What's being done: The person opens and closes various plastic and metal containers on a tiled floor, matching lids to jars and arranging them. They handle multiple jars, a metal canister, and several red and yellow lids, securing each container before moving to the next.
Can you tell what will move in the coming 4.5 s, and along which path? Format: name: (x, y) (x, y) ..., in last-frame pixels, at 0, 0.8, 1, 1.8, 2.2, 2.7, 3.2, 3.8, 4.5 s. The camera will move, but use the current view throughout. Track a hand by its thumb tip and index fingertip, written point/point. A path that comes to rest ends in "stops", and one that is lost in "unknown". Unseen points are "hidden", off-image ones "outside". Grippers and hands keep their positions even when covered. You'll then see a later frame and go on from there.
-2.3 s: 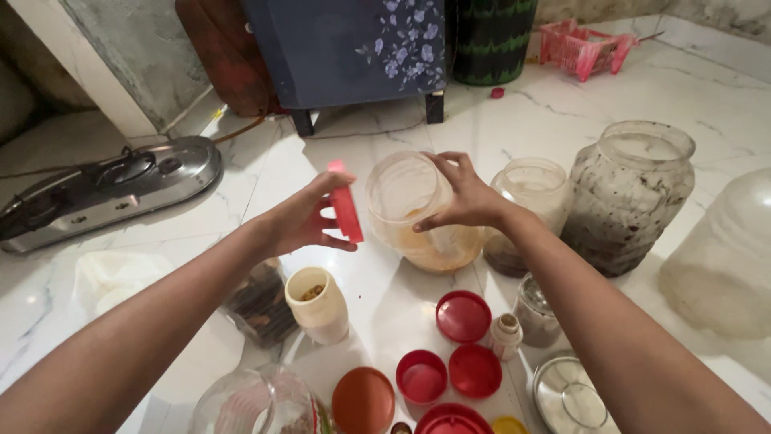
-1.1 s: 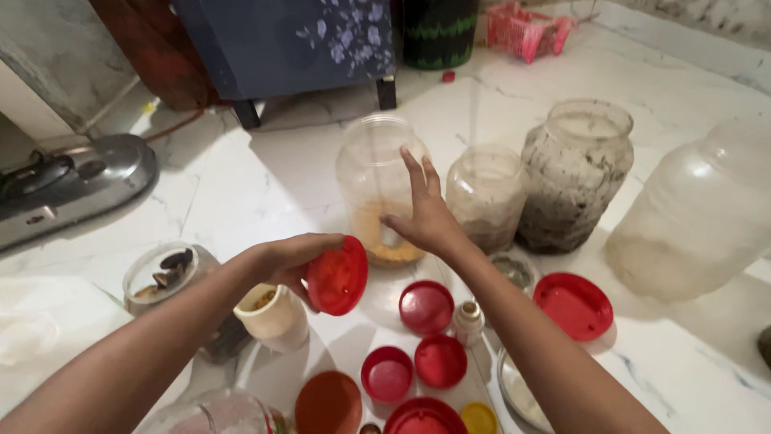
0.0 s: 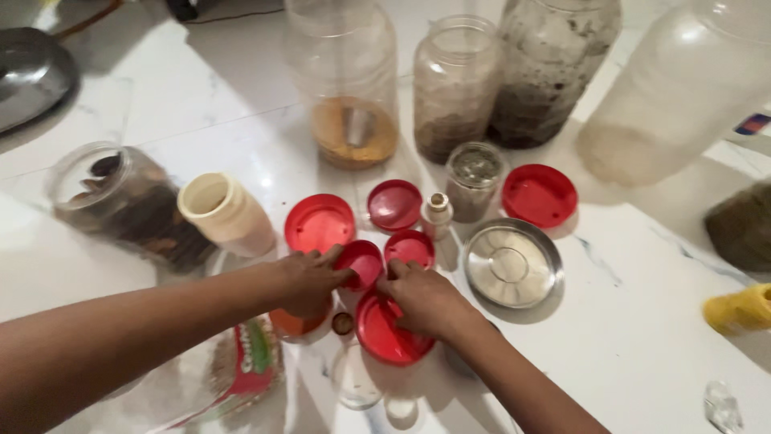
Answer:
dark red shallow lid: (394, 205) (394, 205) (394, 205) (394, 205) (382, 191) (386, 181) (409, 171) stops
small red screw lid: (410, 250) (410, 250) (410, 250) (410, 250) (410, 250) (410, 250) (405, 225) (409, 216) (409, 216)
deep crimson cap: (359, 263) (363, 259) (363, 259) (363, 259) (363, 259) (363, 259) (363, 259) (370, 263) (374, 249)
large red lid: (393, 325) (433, 276) (433, 276) (433, 276) (433, 276) (433, 276) (430, 274) (463, 241) (468, 231)
large red lid: (540, 195) (540, 195) (540, 195) (540, 195) (540, 195) (536, 189) (496, 195) (514, 189) (514, 189)
small white bottle: (436, 215) (436, 215) (424, 177) (428, 121) stops
small clear jar with brown powder: (473, 182) (475, 182) (468, 178) (471, 124) stops
left hand: (319, 303)/(352, 274) (398, 212)/(403, 156) (408, 206)/(416, 150) (428, 141)/(406, 104) (387, 191)/(379, 140) (374, 214)/(373, 170) (403, 234)/(420, 190) (366, 270)/(371, 249) (350, 278)/(360, 239)
right hand: (401, 319)/(383, 292) (458, 212)/(503, 156) (445, 202)/(501, 148) (459, 149)/(510, 97) (440, 247)/(464, 205) (482, 238)/(508, 226) (439, 255)/(452, 211) (415, 258)/(412, 225) (397, 286)/(399, 240)

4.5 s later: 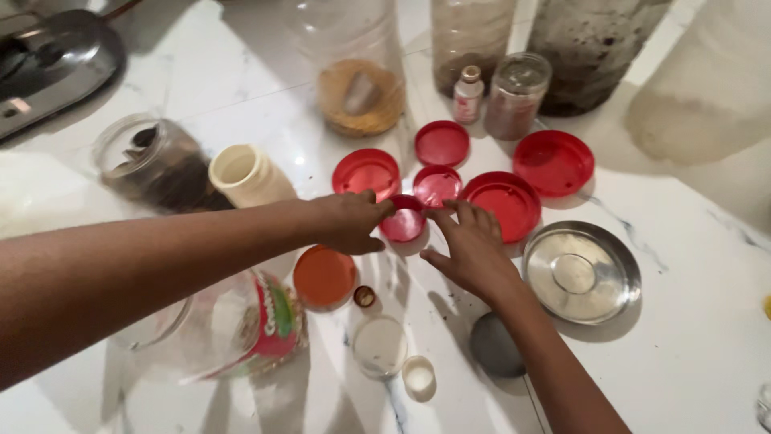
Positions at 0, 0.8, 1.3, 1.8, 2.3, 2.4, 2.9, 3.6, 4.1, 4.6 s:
orange lid: (324, 276) (322, 273) (341, 249) stops
tiny brown cap: (364, 295) (377, 283) (426, 246) (421, 244) (434, 254) (434, 255) (449, 268) stops
translucent white flat lid: (379, 345) (387, 341) (391, 339) (381, 300) (385, 290) stops
small white cap: (418, 376) (418, 376) (418, 376) (418, 376) (425, 367) (419, 348) (423, 327) (429, 295) stops
small yellow lid: (510, 292) (510, 292) (510, 292) (510, 292) (510, 292) (510, 292) (507, 293) (507, 271) (504, 269) (479, 261)
grey round lid: (498, 345) (498, 345) (498, 345) (498, 345) (498, 345) (498, 345) (498, 345) (499, 317) (478, 299) hidden
left hand: (378, 249)/(389, 212) (349, 304)/(322, 290) (374, 324)/(333, 309) (365, 309)/(346, 301) (424, 364)/(399, 347) (422, 347)/(405, 337) (424, 299)/(397, 274) (476, 309)/(467, 303) (476, 287)/(465, 263) (497, 292)/(476, 268)
right hand: (424, 259)/(429, 214) (389, 316)/(379, 286) (426, 295)/(427, 250) (412, 295)/(411, 244) (424, 285)/(423, 255) (427, 287)/(426, 254) (519, 328)/(505, 286) (506, 275)/(503, 254) (498, 274)/(497, 251) (530, 268)/(521, 229)

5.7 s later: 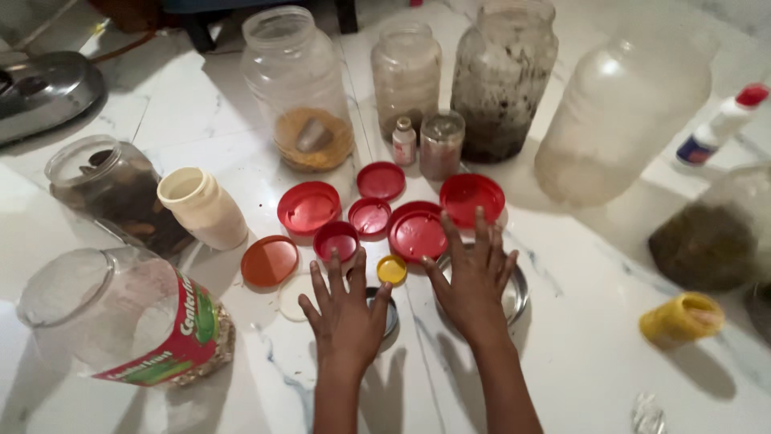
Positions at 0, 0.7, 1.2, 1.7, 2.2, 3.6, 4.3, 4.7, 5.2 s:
left hand: (389, 286)/(360, 248) (394, 195)/(358, 143) (517, 180)/(495, 116) (554, 177)/(533, 114) (535, 172)/(515, 107) (344, 184)/(304, 134) (325, 243)/(284, 204) (324, 245)/(283, 206) (331, 249)/(297, 207)
right hand: (425, 263)/(447, 217) (506, 170)/(545, 109) (643, 182)/(703, 134) (696, 186)/(758, 151) (665, 167)/(723, 126) (418, 171)/(448, 109) (369, 232)/(393, 169) (375, 239)/(404, 176) (366, 243)/(393, 179)

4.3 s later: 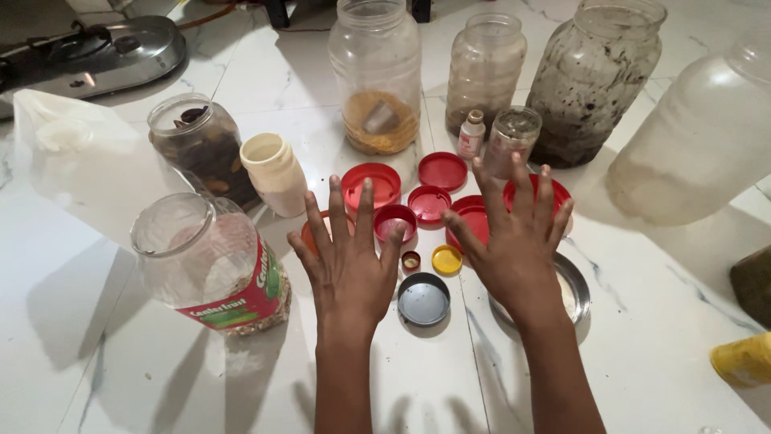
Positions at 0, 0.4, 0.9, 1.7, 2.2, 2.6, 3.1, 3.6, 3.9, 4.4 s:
orange lid: (320, 231) (320, 231) (320, 231) (320, 231) (320, 231) (317, 232) (406, 186) (438, 160) (403, 173) (325, 248)
clear Centerfruit jar with red label: (213, 265) (213, 265) (213, 265) (300, 217) (463, 214) (458, 214) (447, 215) (464, 218) (451, 229) (591, 250)
left hand: (400, 226)/(365, 183) (398, 228)/(363, 185) (405, 232)/(377, 187) (318, 205)/(306, 207) (323, 186)/(331, 178) (320, 251)/(316, 248) (387, 146)/(389, 150) (460, 159)/(425, 132) (433, 177)/(386, 147) (342, 246)/(302, 238)
right hand: (444, 222)/(477, 163) (448, 230)/(485, 172) (439, 233)/(475, 173) (394, 275)/(423, 186) (427, 257)/(491, 145) (436, 269)/(477, 149) (414, 273)/(467, 157) (418, 273)/(480, 148) (431, 287)/(457, 165) (538, 280)/(578, 158)

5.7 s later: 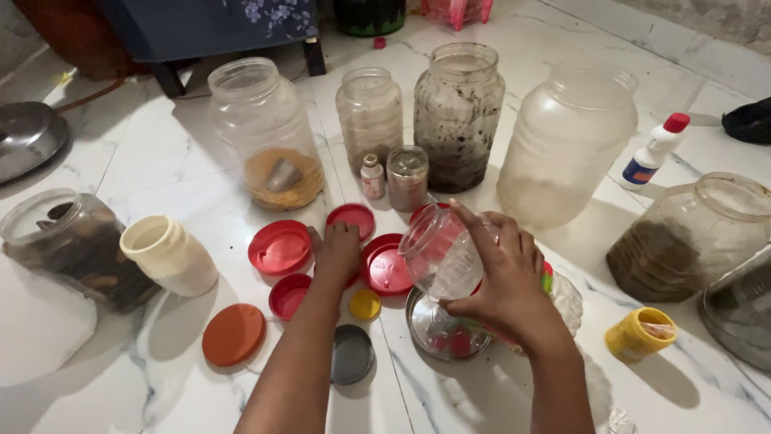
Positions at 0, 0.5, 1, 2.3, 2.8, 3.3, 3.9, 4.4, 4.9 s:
dark red shallow lid: (351, 222) (373, 210) (396, 209) (328, 211) (328, 211) hidden hidden hidden hidden
small red screw lid: (317, 267) (317, 267) (317, 267) (339, 278) (348, 230) (366, 210) (372, 217) (350, 201) (343, 203)
clear Centerfruit jar with red label: (484, 275) (480, 254) (458, 254) (466, 261) (490, 246) (434, 252) (440, 256) (406, 262) (358, 313)
left hand: (352, 245)/(354, 231) (347, 201)/(356, 194) (371, 174)/(389, 184) (344, 261)/(329, 246) (313, 228)/(326, 225) (357, 189)/(357, 181) (399, 225)/(370, 189) (381, 192)/(375, 180) (365, 201)/(379, 190)
right hand: (447, 315)/(454, 200) (451, 299)/(479, 181) (428, 303)/(440, 192) (438, 297)/(462, 188) (453, 294)/(479, 186) (409, 304)/(420, 191) (409, 312)/(412, 193) (359, 307)/(399, 192) (335, 300)/(388, 203)

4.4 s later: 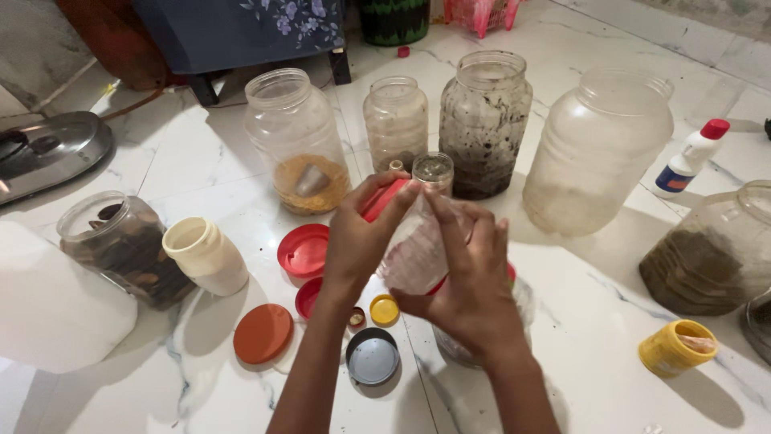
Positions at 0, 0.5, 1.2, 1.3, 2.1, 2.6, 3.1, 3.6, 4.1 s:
small red screw lid: (384, 199) (379, 200) (378, 187) (376, 195) (397, 198) (397, 195) (401, 192) (399, 196) (379, 201)
clear Centerfruit jar with red label: (436, 259) (389, 307) (398, 273) (398, 282) (401, 281) (409, 279) (412, 278) (405, 287) (391, 315)
left hand: (413, 191)/(405, 179) (398, 199)/(410, 189) (402, 183)/(398, 181) (400, 185)/(400, 182) (418, 199)/(416, 189) (425, 192)/(413, 185) (435, 193)/(419, 177) (432, 202)/(422, 189) (415, 212)/(395, 181)
right hand: (389, 302)/(430, 191) (367, 293)/(419, 202) (362, 289)/(422, 186) (368, 295)/(414, 190) (367, 295)/(431, 197) (366, 296)/(428, 194) (381, 292)/(436, 196) (383, 286)/(436, 201) (398, 285)/(414, 210)

